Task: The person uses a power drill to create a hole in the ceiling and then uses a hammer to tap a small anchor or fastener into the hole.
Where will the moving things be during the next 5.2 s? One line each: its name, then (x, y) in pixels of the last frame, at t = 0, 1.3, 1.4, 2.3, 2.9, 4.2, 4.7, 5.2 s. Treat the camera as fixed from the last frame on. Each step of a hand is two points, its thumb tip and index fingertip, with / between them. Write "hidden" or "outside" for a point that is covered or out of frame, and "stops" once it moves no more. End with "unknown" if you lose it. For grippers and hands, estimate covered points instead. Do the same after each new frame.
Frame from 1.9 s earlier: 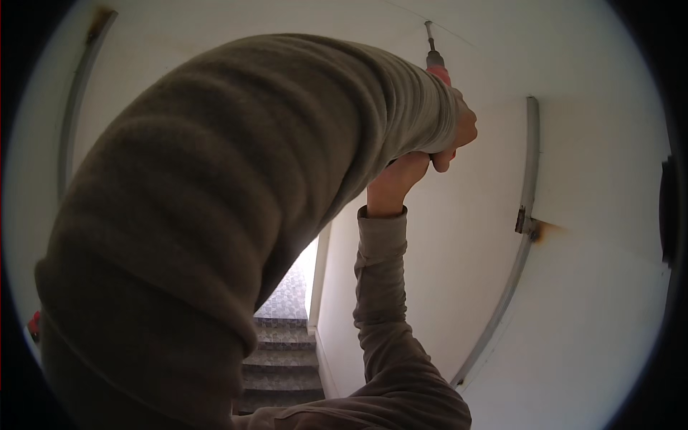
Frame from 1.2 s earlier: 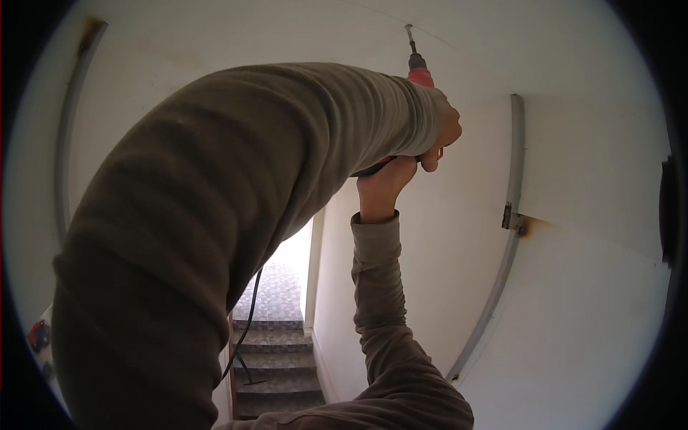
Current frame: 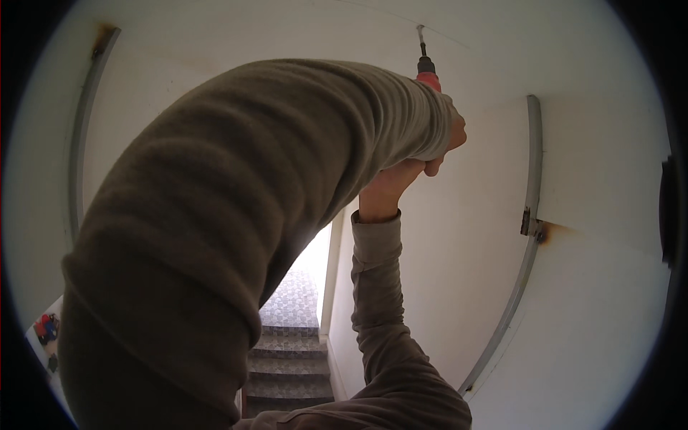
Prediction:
red and black corded power drill: (429, 82) (430, 78) (431, 79) (437, 69) (436, 70) (433, 64) stops
left hand: (426, 151)/(422, 134) (441, 155)/(435, 132) (444, 156)/(438, 136) (453, 149)/(454, 130) (448, 148)/(455, 129) (452, 143)/(455, 125) stops
right hand: (419, 136)/(406, 124) (411, 135)/(407, 125) (419, 136)/(415, 126) (430, 127)/(427, 120) (422, 127)/(421, 120) (422, 122)/(420, 114) (418, 122)/(418, 112) (416, 123)/(419, 114)

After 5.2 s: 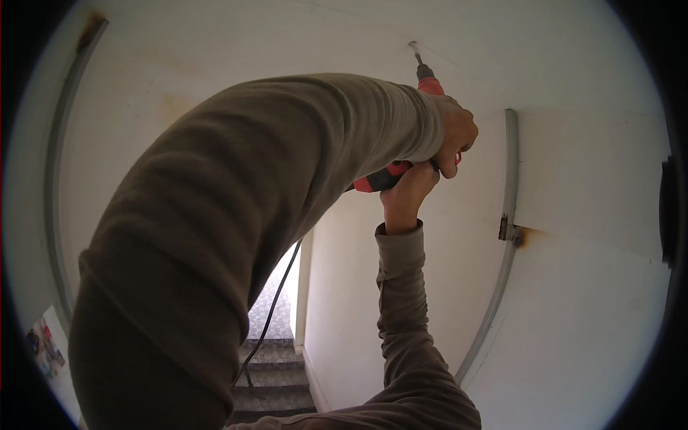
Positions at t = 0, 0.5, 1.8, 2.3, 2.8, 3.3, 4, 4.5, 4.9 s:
red and black corded power drill: (431, 88) (428, 83) (433, 77) (434, 82) (432, 78) stops
left hand: (445, 163)/(448, 145) (449, 160)/(448, 141) (452, 155)/(455, 131) (450, 159)/(450, 137) (450, 157)/(448, 135) (451, 154)/(447, 133) (454, 156)/(454, 132) (449, 149)/(444, 132) (448, 157)/(445, 137)
right hand: (410, 144)/(412, 134) (412, 141)/(413, 134) (416, 131)/(420, 126) stops

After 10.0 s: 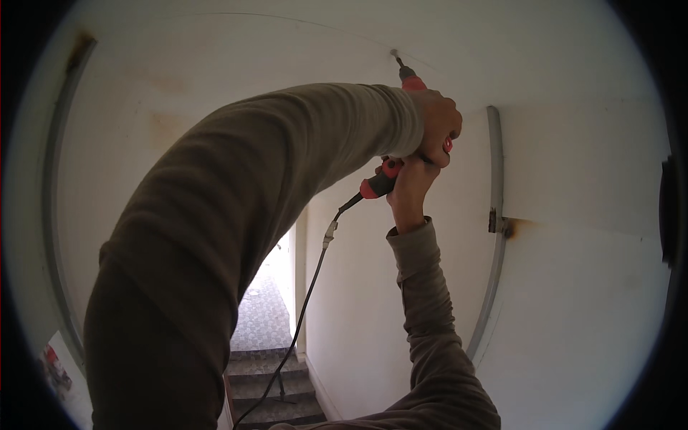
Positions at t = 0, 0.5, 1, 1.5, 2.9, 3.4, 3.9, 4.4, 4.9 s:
red and black corded power drill: (414, 85) (413, 85) (411, 87) (412, 89) hidden (449, 129) (428, 98) (437, 97) (430, 92)

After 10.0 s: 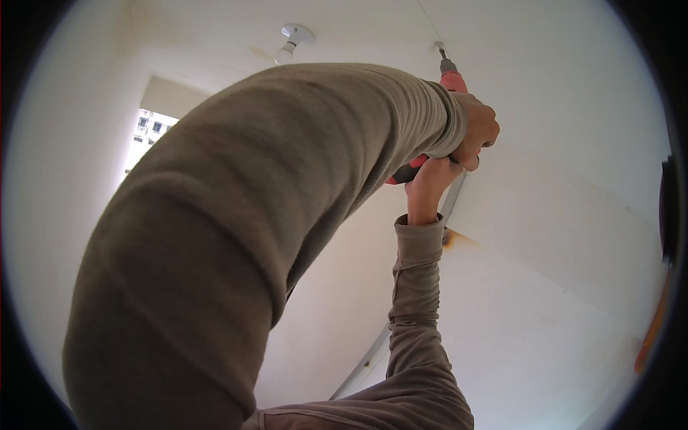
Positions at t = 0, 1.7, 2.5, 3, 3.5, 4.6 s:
red and black corded power drill: (454, 83) hidden (424, 135) (452, 110) (450, 109) (444, 106)

